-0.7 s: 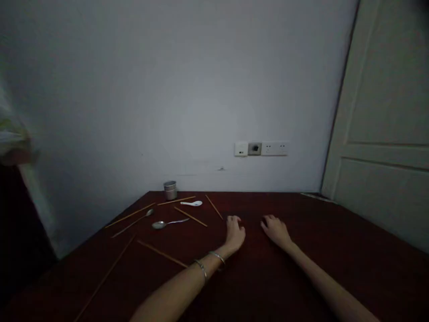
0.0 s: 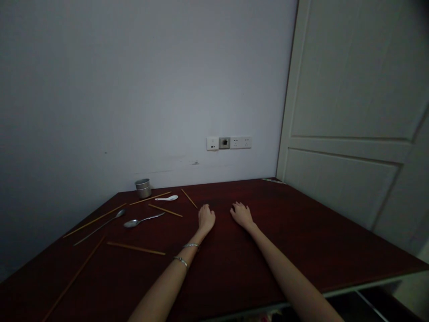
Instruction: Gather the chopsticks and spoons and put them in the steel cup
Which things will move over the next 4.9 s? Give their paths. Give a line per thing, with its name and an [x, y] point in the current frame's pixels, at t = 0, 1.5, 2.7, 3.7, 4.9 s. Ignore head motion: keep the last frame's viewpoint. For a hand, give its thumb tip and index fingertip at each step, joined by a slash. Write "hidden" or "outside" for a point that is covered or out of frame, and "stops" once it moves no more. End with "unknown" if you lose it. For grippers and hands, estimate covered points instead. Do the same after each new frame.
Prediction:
dark brown wooden chopstick: [75, 277] [75, 277] [71, 282] [89, 251] [202, 216]
brown wooden chopstick: [136, 248] [136, 248] [129, 249] [146, 225] [210, 218]
right hand: [232, 209]/[232, 205] [233, 210]/[233, 206] [133, 249]/[136, 246] [152, 227]/[151, 227] [206, 211]/[208, 210]

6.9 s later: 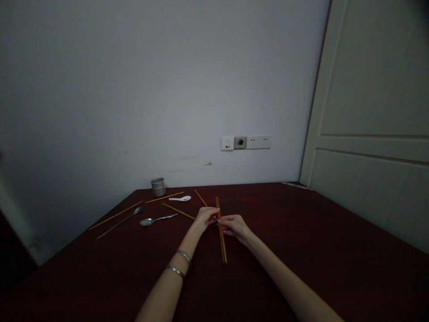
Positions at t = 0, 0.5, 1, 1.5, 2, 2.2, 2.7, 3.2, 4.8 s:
dark brown wooden chopstick: [220, 230] [220, 231] [220, 232] [220, 233] [218, 237] [216, 240] [211, 250] stops
brown wooden chopstick: [222, 230] [222, 231] [222, 232] [221, 233] [219, 237] [218, 240] [213, 250] stops
left hand: [221, 209]/[218, 210] [223, 210]/[219, 211] [221, 205]/[217, 209] [219, 208]/[215, 206] [217, 210]/[212, 209] [215, 213]/[211, 213] [212, 222]/[207, 221] [212, 223]/[209, 224] [208, 224]/[207, 230]
right hand: [218, 221]/[220, 221] [219, 222]/[219, 222] [219, 222]/[220, 222] [218, 224]/[220, 224] [214, 228]/[218, 227] [213, 228]/[216, 229] [219, 221]/[220, 226] [220, 224]/[220, 225] [213, 227]/[211, 227]

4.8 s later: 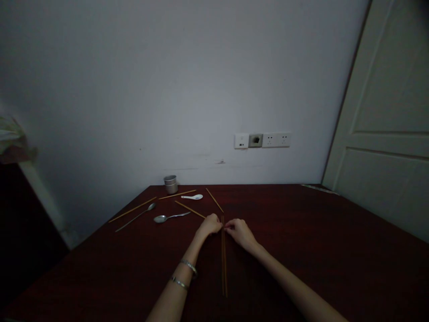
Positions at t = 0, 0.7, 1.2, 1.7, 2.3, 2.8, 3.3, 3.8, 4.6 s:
light bamboo chopstick: [133, 209] [133, 209] [133, 209] [132, 210] [130, 193] [187, 179] [229, 205] [230, 208] [231, 210]
light bamboo chopstick: [191, 210] [191, 210] [191, 210] [190, 210] [190, 201] [220, 196] [234, 206] [233, 210] [233, 212]
left hand: [221, 225]/[220, 231] [209, 200]/[209, 206] [142, 201]/[142, 202] [136, 208]/[137, 211] [131, 193]/[133, 194] [189, 177]/[188, 177] [229, 199]/[229, 200] [232, 202]/[231, 203] [233, 204]/[232, 205]
right hand: [226, 229]/[224, 228] [216, 215]/[214, 216] [195, 205]/[193, 208] [187, 207]/[189, 209] [190, 200]/[190, 202] [216, 187]/[217, 186] [232, 195]/[233, 195] [231, 199]/[232, 199] [230, 201]/[232, 200]

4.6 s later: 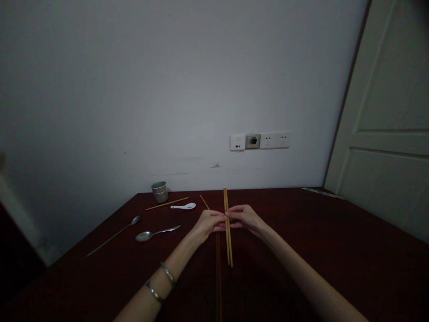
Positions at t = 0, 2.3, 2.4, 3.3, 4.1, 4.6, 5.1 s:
light bamboo chopstick: [227, 227] [232, 269] [233, 272] [233, 275] [229, 278] stops
light bamboo chopstick: [229, 228] [235, 268] [235, 271] [237, 275] [232, 280] stops
left hand: [228, 219]/[227, 219] [211, 216]/[209, 221] [211, 216]/[208, 222] [210, 219]/[208, 224] [209, 221]/[209, 225] [206, 213]/[206, 217] [169, 200]/[171, 201]
right hand: [225, 215]/[228, 213] [224, 237]/[229, 240] [224, 240]/[229, 241] [224, 247]/[229, 247] [220, 249]/[228, 252] [224, 231]/[229, 237] [217, 208]/[216, 206]

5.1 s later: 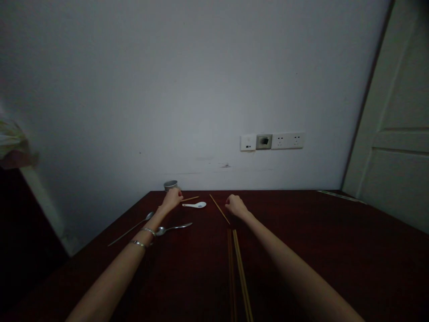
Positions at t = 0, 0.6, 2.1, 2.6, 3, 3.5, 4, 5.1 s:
light bamboo chopstick: [182, 200] [180, 200] [216, 181] [242, 216] [247, 222] [247, 224] [247, 227] [246, 228]
light bamboo chopstick: [220, 209] [220, 209] [247, 197] [254, 220] [250, 224] [249, 225] stops
left hand: [182, 197]/[183, 198] [187, 200]/[187, 200] [217, 174]/[216, 176] [243, 203]/[240, 203] [247, 209]/[244, 209] [247, 211]/[245, 211] [246, 213]/[245, 214] [245, 213]/[244, 215]
right hand: [228, 206]/[227, 205] [216, 206]/[217, 203] [242, 190]/[242, 188] [249, 210]/[250, 208] [245, 214]/[246, 212] [244, 215]/[246, 214] [243, 217]/[245, 216] [243, 220]/[245, 221]

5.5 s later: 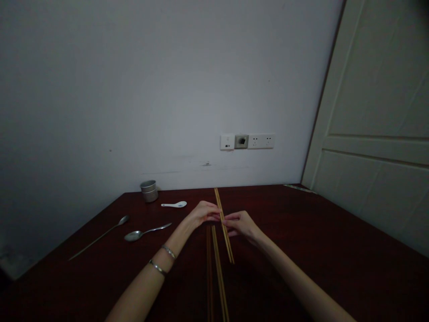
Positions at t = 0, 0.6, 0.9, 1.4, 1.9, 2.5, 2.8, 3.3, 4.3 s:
light bamboo chopstick: [223, 225] [223, 225] [223, 224] [226, 230] [231, 275] [228, 273] stops
light bamboo chopstick: [225, 225] [225, 225] [225, 224] [228, 230] [234, 276] [230, 273] stops
left hand: [223, 211]/[221, 212] [222, 211]/[220, 212] [220, 211]/[220, 212] [224, 213]/[222, 216] [207, 209]/[207, 215] [205, 212]/[206, 215] [204, 212]/[205, 215] [203, 214]/[205, 215] [199, 210]/[202, 212]
right hand: [221, 222]/[221, 223] [220, 220]/[222, 220] [220, 217]/[223, 219] [223, 224]/[227, 224] [231, 265]/[231, 262] [228, 261]/[229, 260] [226, 259]/[229, 259] [237, 222]/[236, 220] [240, 220]/[237, 214]

